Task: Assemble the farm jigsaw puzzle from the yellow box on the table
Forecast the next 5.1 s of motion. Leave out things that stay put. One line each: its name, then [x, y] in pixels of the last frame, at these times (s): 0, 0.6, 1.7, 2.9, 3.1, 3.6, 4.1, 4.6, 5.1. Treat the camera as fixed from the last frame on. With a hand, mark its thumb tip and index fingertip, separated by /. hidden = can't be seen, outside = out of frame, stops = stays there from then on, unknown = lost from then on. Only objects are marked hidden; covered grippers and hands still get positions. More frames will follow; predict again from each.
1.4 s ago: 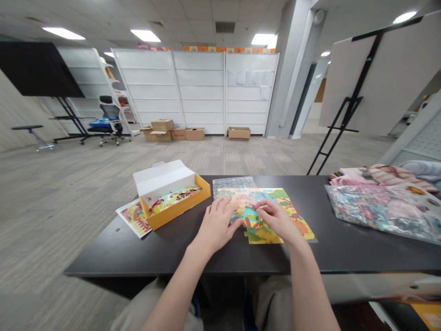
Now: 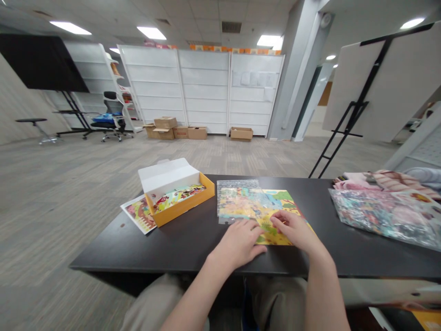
yellow-green jigsaw piece: [263, 234] [263, 229] [258, 226] hidden hidden hidden hidden hidden hidden
yellow edge jigsaw piece: [278, 238] [278, 238] [278, 238] [278, 238] [279, 236] [280, 230] [274, 229] [253, 226] hidden
left hand: [265, 251]/[262, 237] [262, 238]/[259, 230] [240, 224]/[238, 218] [261, 235]/[255, 225] [277, 249]/[270, 235] [276, 239]/[272, 222] [271, 236]/[268, 224] [237, 216]/[239, 207] [238, 216]/[242, 202]
right hand: [269, 219]/[270, 224] [263, 223]/[265, 230] [261, 222]/[262, 222] [278, 215]/[277, 218] [275, 219]/[275, 222] [279, 221]/[280, 228] [277, 223]/[280, 226] [258, 219]/[259, 223] [272, 213]/[268, 206]

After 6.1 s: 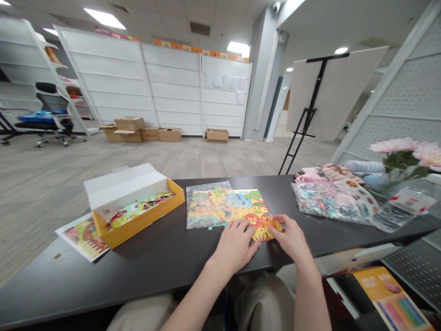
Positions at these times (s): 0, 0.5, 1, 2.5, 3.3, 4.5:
orange-yellow jigsaw piece: [262, 230] [262, 224] [235, 222] hidden hidden hidden
red-orange lion jigsaw piece: hidden hidden hidden [260, 224] [256, 215] [225, 215]
left hand: [259, 244]/[257, 230] [260, 236]/[255, 231] [207, 227]/[207, 217] [215, 236]/[217, 230] [217, 238]/[217, 231] [218, 231]/[215, 204]
right hand: [271, 227]/[272, 221] [269, 216]/[270, 216] [239, 222]/[237, 220] [260, 233]/[263, 220] [254, 219]/[259, 213] [230, 209]/[230, 207]

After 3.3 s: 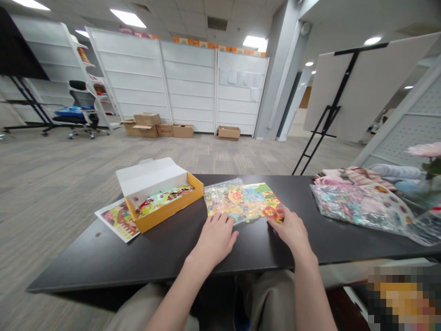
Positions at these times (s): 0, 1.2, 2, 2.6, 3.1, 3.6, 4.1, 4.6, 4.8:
clear plastic bag: [227, 200] [233, 198] [232, 200] [231, 202] [231, 202] [237, 205] [237, 196] stops
large assembled jigsaw section: [249, 202] [255, 198] [249, 200] [248, 202] [250, 204] [254, 212] stops
red-orange lion jigsaw piece: [274, 214] [245, 211] hidden hidden hidden hidden hidden hidden hidden
left hand: [237, 232]/[236, 225] [239, 226]/[236, 199] [231, 227]/[231, 218] [222, 213]/[223, 208] [216, 226]/[216, 216] [216, 234]/[217, 224] [217, 236]/[217, 225] [215, 233]/[218, 226] [215, 233]/[219, 224]
right hand: [272, 218]/[277, 213] [251, 205]/[250, 204] [276, 209]/[282, 204] [248, 214]/[248, 219] [237, 227]/[234, 219] [234, 238]/[235, 228] [232, 225]/[231, 212] [226, 237]/[224, 222] [225, 233]/[220, 222]

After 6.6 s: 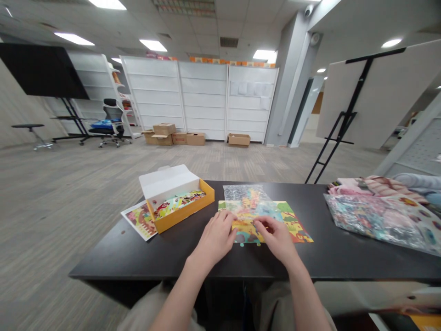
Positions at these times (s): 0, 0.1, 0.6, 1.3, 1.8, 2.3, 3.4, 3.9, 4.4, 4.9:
turquoise and yellow jigsaw piece: [245, 236] [243, 235] [244, 235] [243, 235] [243, 231] [257, 230] hidden hidden hidden hidden
yellow jigsaw piece with dark figure: hidden hidden hidden hidden hidden hidden [258, 232] [259, 231] [259, 229] [263, 220]
left hand: [235, 230]/[238, 221] [237, 235]/[236, 229] [239, 240]/[238, 234] [239, 241]/[238, 233] [239, 240]/[239, 231] [242, 230]/[241, 217] [252, 232]/[254, 223] [260, 245]/[255, 234] [257, 240]/[256, 232] [249, 229]/[246, 218]
right hand: [254, 221]/[252, 223] [251, 226]/[250, 233] [253, 230]/[251, 234] [251, 230]/[249, 231] [246, 230]/[245, 228] [259, 219]/[260, 223] [272, 220]/[270, 222] [270, 227]/[267, 231] [263, 227]/[262, 229] [270, 220]/[270, 223]

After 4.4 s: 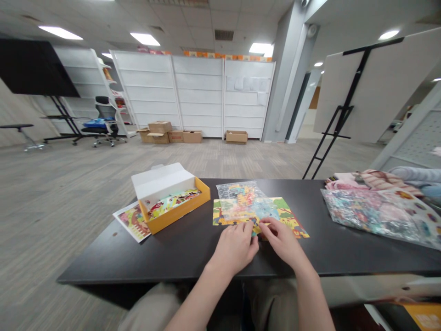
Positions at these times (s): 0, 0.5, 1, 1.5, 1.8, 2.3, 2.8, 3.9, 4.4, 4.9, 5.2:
yellow jigsaw piece with dark figure: [255, 227] [259, 218] [242, 213] hidden hidden hidden hidden hidden hidden hidden hidden
yellow and brown edge jigsaw piece: [300, 232] [300, 232] [300, 232] [299, 233] [299, 230] [302, 219] [255, 217] hidden hidden hidden hidden
left hand: [253, 238]/[252, 230] [246, 227]/[242, 216] [235, 231]/[239, 204] [239, 234]/[241, 221] [241, 235]/[240, 224] [240, 235]/[237, 220] [243, 230]/[239, 207] [243, 238]/[240, 219] stops
right hand: [259, 225]/[259, 227] [266, 218]/[266, 221] [246, 208]/[245, 206] [296, 229]/[300, 226] [292, 230]/[297, 222] [300, 219]/[303, 215] [263, 216]/[262, 212] [276, 231]/[282, 222] [279, 229]/[277, 224] [282, 224]/[282, 218] [285, 221]/[285, 219]

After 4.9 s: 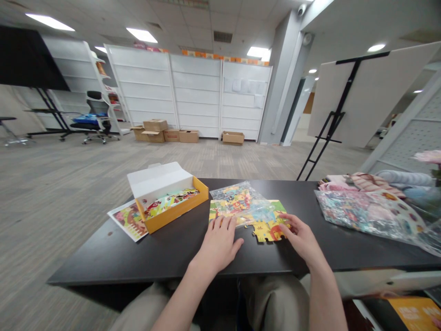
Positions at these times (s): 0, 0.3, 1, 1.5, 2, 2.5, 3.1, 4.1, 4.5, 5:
jigsaw piece with red arch: [278, 231] [279, 226] [251, 210] hidden hidden hidden hidden hidden hidden hidden
yellow inner jigsaw piece: [262, 234] [262, 234] [262, 234] [262, 234] [263, 235] [262, 236] [263, 236] [266, 239] [269, 229] [245, 210]
left hand: [241, 239]/[237, 220] [241, 238]/[237, 219] [243, 233]/[241, 208] [254, 243]/[254, 227] [262, 253]/[258, 244] [261, 251]/[257, 245] [260, 249]/[256, 242] [261, 251]/[259, 241] [247, 236]/[245, 224] [244, 231]/[242, 207]
right hand: [279, 224]/[279, 217] [283, 220]/[282, 218] [253, 210]/[254, 207] [275, 227]/[273, 226] [264, 228]/[264, 227] [267, 232]/[266, 230] [263, 230]/[262, 227] [263, 231]/[262, 228] [272, 223]/[271, 225] [245, 218]/[242, 208]

